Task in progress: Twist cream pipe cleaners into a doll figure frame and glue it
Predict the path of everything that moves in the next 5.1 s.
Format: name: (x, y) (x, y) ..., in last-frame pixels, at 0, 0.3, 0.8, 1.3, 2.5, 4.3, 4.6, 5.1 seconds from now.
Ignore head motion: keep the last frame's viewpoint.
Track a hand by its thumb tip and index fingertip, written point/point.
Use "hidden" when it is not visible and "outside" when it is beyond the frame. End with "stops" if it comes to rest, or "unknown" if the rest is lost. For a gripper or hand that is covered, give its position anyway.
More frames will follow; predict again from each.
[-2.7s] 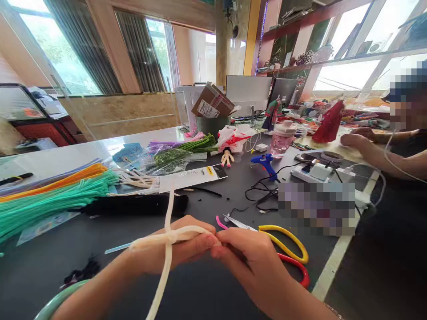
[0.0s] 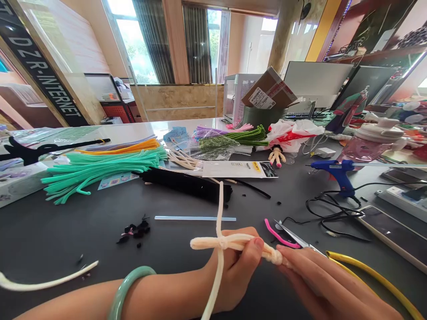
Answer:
cream pipe cleaner doll frame: (244, 242) (247, 243) (249, 253) (263, 259) (260, 249) (262, 250) stops
blue hot glue gun: (337, 171) (337, 171) (337, 171) (337, 171) (337, 171) (319, 179) (314, 179) (308, 179)
left hand: (258, 236)/(252, 266) (258, 240)/(253, 267) (272, 249)/(261, 280) (284, 257)/(270, 291) (282, 247)/(263, 275) stops
right hand: (291, 284)/(273, 258) (290, 279)/(276, 259) (295, 280)/(278, 268) (311, 296)/(292, 283) (353, 191)/(352, 184) (329, 188)/(323, 184) (321, 189)/(315, 186) (320, 191)/(313, 187)

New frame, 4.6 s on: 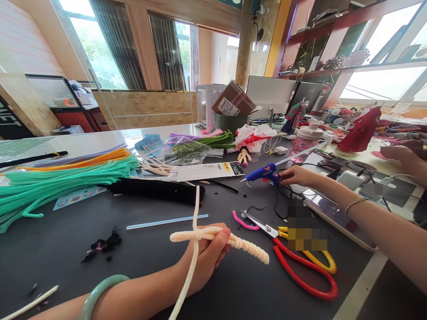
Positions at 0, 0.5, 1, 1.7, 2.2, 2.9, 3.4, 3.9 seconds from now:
cream pipe cleaner doll frame: (220, 234) (221, 234) (220, 234) (222, 231) (226, 235) (232, 239) stops
smartphone in pale case: (337, 218) (337, 218) (337, 218) (337, 218) (337, 218) (337, 219) (334, 216) (327, 211)
left hand: (231, 227)/(224, 251) (231, 227)/(224, 252) (232, 227)/(225, 252) (235, 224)/(227, 250) (240, 229)/(230, 254) (246, 232)/(233, 260) (247, 231)/(235, 259) (245, 234)/(233, 262)
right hand: (275, 181)/(272, 179) (274, 182)/(270, 180) (345, 203)/(343, 207) (392, 241)/(394, 250) (357, 221)/(354, 226) (335, 199)/(316, 194) (326, 203)/(318, 187) (328, 216)/(320, 188)

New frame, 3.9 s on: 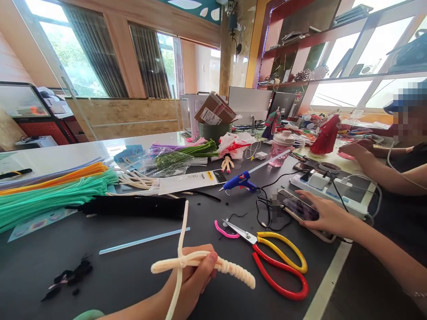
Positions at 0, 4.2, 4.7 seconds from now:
cream pipe cleaner doll frame: (206, 259) hidden outside
smartphone in pale case: (302, 212) (284, 221) (284, 221)

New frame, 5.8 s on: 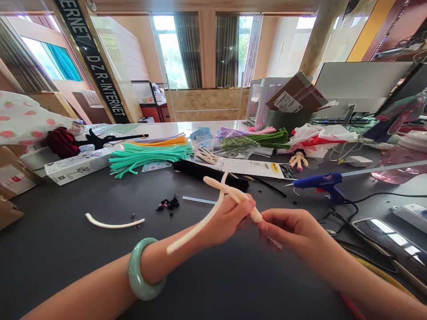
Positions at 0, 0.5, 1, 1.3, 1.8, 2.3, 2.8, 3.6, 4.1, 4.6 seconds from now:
cream pipe cleaner doll frame: (239, 197) (237, 201) (239, 206) (241, 209) (235, 199) (241, 206) (244, 210) (236, 200) (235, 198) (240, 201)
left hand: (257, 202)/(248, 219) (240, 192)/(237, 215) (250, 201)/(242, 218) (256, 209)/(251, 227) (237, 191)/(232, 210) (247, 201)/(241, 218) (250, 205)/(246, 225) (237, 195)/(236, 212) (239, 192)/(238, 208) (246, 195)/(247, 210)
right hand: (255, 223)/(257, 237) (254, 220)/(257, 238) (256, 221)/(255, 236) (255, 223)/(254, 240) (259, 218)/(256, 222) (263, 219)/(259, 225) (262, 220)/(259, 229) (266, 218)/(262, 218) (264, 214)/(263, 214) (271, 215)/(270, 211)

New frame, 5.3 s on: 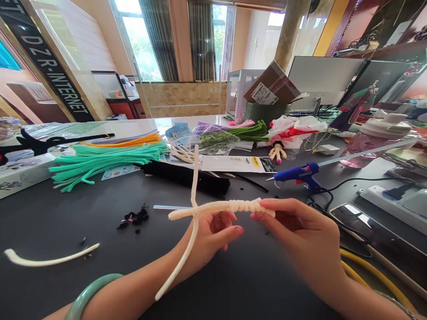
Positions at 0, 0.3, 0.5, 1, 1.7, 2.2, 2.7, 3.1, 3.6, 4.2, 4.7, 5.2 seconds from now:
cream pipe cleaner doll frame: (222, 207) (226, 209) (221, 219) (247, 234) (260, 243) (257, 242) (226, 251) (233, 257) (250, 241) (234, 236) (233, 228) (232, 227)
left hand: (243, 226)/(235, 225) (199, 171)/(199, 173) (206, 176)/(206, 185) (258, 239)/(254, 253) (254, 248)/(257, 262) (256, 247)/(252, 257) (259, 232)/(247, 237) (259, 246)/(253, 248) (251, 246)/(248, 252) (238, 240)/(234, 254) (241, 226)/(238, 232) (248, 239)/(252, 225)
right hand: (256, 215)/(261, 211) (262, 213)/(267, 212) (258, 224)/(264, 223) (257, 239)/(266, 248) (262, 245)/(265, 242) (259, 242)/(260, 245) (247, 247)/(252, 232) (252, 246)/(250, 236) (256, 246)/(255, 243) (246, 236)/(246, 238) (254, 237)/(249, 236) (251, 225)/(253, 225)

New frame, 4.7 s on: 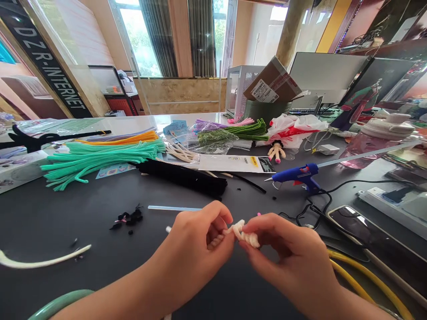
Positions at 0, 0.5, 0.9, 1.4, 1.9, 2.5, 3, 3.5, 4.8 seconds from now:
cream pipe cleaner doll frame: (227, 234) (225, 233) (229, 230) (226, 228) (219, 236) (238, 248) (232, 234) (231, 226) (230, 230)
left hand: (235, 232)/(232, 238) (241, 248)/(246, 232) (244, 238)/(247, 224) (242, 229)/(237, 225) (245, 228)/(235, 231) (239, 261)/(248, 269) (225, 238)/(225, 254) (241, 231)/(243, 233) (238, 232)/(236, 234)
right hand: (249, 243)/(243, 244) (245, 231)/(247, 232) (245, 234)/(241, 238) (242, 240)/(241, 235) (241, 243)/(240, 236) (239, 239)/(237, 240) (249, 244)/(229, 247) (247, 240)/(231, 247) (242, 233)/(246, 233)

